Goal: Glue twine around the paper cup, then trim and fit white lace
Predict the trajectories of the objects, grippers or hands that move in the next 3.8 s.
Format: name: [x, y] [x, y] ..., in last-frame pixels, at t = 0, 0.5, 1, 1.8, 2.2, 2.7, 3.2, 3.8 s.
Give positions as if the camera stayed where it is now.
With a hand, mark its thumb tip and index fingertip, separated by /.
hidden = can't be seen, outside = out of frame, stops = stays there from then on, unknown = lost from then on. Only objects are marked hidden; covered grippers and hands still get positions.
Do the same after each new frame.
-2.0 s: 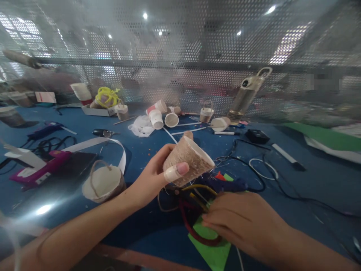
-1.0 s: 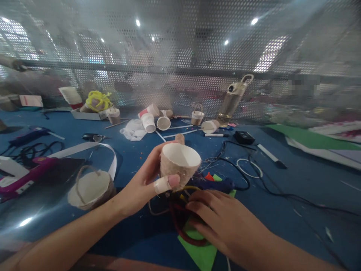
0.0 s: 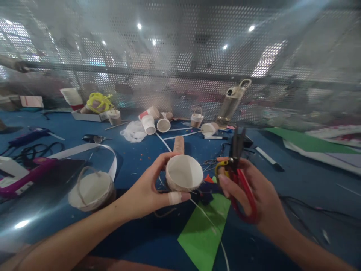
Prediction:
twine-wrapped paper cup: [184, 176] [183, 182] [166, 183] [181, 206] [196, 235] [192, 227] [170, 169] [173, 165]
red and yellow scissors: [236, 172] [222, 160] [206, 153] [201, 154] stops
short piece of twine: [162, 214] [162, 214] [162, 214] [162, 214] [162, 214] [162, 214] [162, 214] [182, 192]
left hand: [190, 197]/[181, 159] [186, 199]/[186, 168] [147, 181]/[184, 163] [167, 250]/[191, 179] outside/[209, 203] outside/[205, 192] [175, 187]/[167, 147] [180, 168]/[174, 151]
right hand: [218, 173]/[218, 161] [220, 162]/[217, 153] [201, 151]/[198, 145] [191, 189]/[193, 188] [192, 196]/[197, 201] [192, 186]/[195, 195] [176, 219]/[168, 215] [206, 201]/[202, 184]

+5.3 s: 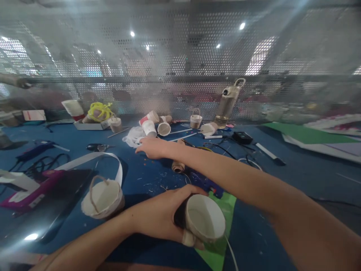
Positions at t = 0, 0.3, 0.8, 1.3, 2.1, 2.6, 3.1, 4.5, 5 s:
twine-wrapped paper cup: [203, 220] [205, 220] [203, 222] [202, 222] [202, 222] [202, 222] [195, 207] [189, 202] [188, 201]
white lace strip: [133, 137] [133, 136] [140, 144] [150, 158] [148, 164] stops
blue glue gun: [208, 184] [208, 184] [208, 184] [218, 176] [239, 185] [254, 197] [260, 183] [247, 187] [289, 154]
small green paper sheet: [219, 233] [219, 233] [219, 233] [219, 233] [219, 233] [219, 233] [219, 233] [219, 226] [230, 180]
thin white scrap strip: [231, 252] [231, 252] [231, 252] [231, 252] [231, 252] [231, 252] [231, 252] [226, 239] [257, 188]
left hand: [200, 256]/[208, 200] [200, 254]/[208, 200] [207, 264]/[211, 198] [174, 167]/[182, 157] [184, 169]/[182, 157] outside/[210, 194] [207, 230]/[200, 189] [201, 216]/[192, 185] [201, 217]/[191, 184]
right hand: [142, 157]/[138, 153] [138, 152]/[137, 147] [160, 129]/[154, 126] [205, 176]/[192, 174] [248, 186]/[227, 181] [255, 196]/[243, 190] [244, 192]/[241, 180] [235, 200]/[232, 184] [256, 171]/[259, 163]

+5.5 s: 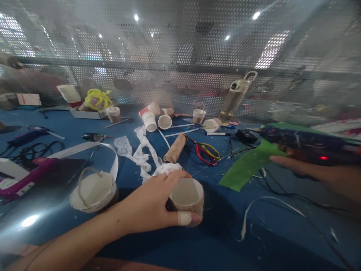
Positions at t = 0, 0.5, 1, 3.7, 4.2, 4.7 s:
blue glue gun: [313, 147] [280, 126] hidden [290, 183] stops
small green paper sheet: [248, 166] [231, 138] hidden [269, 162] stops
left hand: [201, 221]/[192, 182] [201, 222]/[193, 184] [201, 222]/[193, 184] [200, 227]/[196, 181] [201, 229]/[196, 182] [200, 234]/[197, 178]
right hand: [268, 156]/[281, 154] [249, 132]/[260, 134] unknown

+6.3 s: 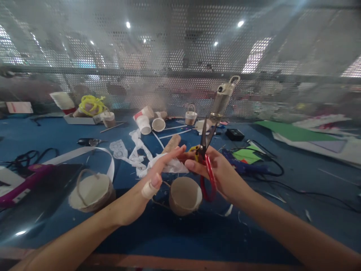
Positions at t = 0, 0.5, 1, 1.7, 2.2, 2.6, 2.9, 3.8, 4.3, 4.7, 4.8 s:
red and yellow scissors: [204, 157] [210, 158] [218, 160] [217, 155] [222, 152] [232, 144] [226, 148] [207, 168] [233, 152] [224, 147] [226, 146]
white lace strip: [142, 157] [172, 160] [175, 172] [166, 161] [169, 163] [174, 154] [167, 165] [167, 158] [182, 162] stops
left hand: [157, 174]/[183, 150] [169, 169]/[178, 154] [175, 172]/[177, 168] [152, 151]/[154, 165] [158, 153]/[160, 166] [154, 149]/[157, 151] [166, 161]/[169, 145] unknown
right hand: [183, 163]/[192, 152] [189, 165]/[198, 155] [194, 168]/[199, 155] [196, 158]/[204, 151] [202, 151]/[208, 150] [213, 141]/[221, 143] [208, 143]/[213, 144] [180, 178]/[196, 160] [206, 148]/[214, 144] [207, 137]/[212, 142] [208, 136]/[214, 143]

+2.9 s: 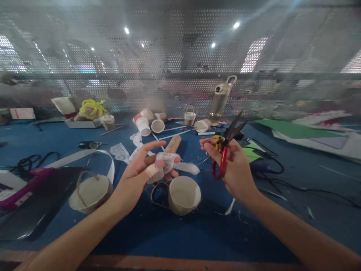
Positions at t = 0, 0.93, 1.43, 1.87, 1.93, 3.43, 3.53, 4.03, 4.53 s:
red and yellow scissors: [223, 146] [204, 166] [230, 149] [221, 146] [223, 145] [204, 168] [205, 168] [217, 156] [231, 148]
white lace strip: [166, 165] [164, 158] [179, 162] [180, 162] [179, 162] [146, 157] [145, 157] [189, 159] [181, 155]
right hand: [206, 142]/[211, 143] [178, 177]/[193, 158] [203, 147]/[212, 143] [204, 136]/[210, 141] [205, 135]/[212, 141] [181, 174]/[196, 160] [180, 174]/[197, 160] [190, 155]/[207, 149] [198, 152]/[211, 147]

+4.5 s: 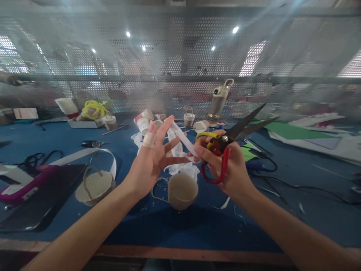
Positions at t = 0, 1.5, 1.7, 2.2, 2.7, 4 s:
red and yellow scissors: [225, 145] [217, 149] [214, 157] [205, 166] [198, 159] [198, 159]
white lace strip: [179, 151] [175, 170] [176, 168] [179, 183] [184, 190] [189, 205]
left hand: [152, 119]/[179, 116] [167, 182]/[174, 185] [165, 172]/[174, 171] [168, 184]/[178, 180] [180, 203]/[181, 187] [168, 189]/[178, 192]
right hand: [195, 148]/[206, 144] [200, 159]/[205, 151] [196, 162]/[206, 154] [203, 161]/[200, 155] [197, 208]/[201, 198] [208, 227]/[190, 194]

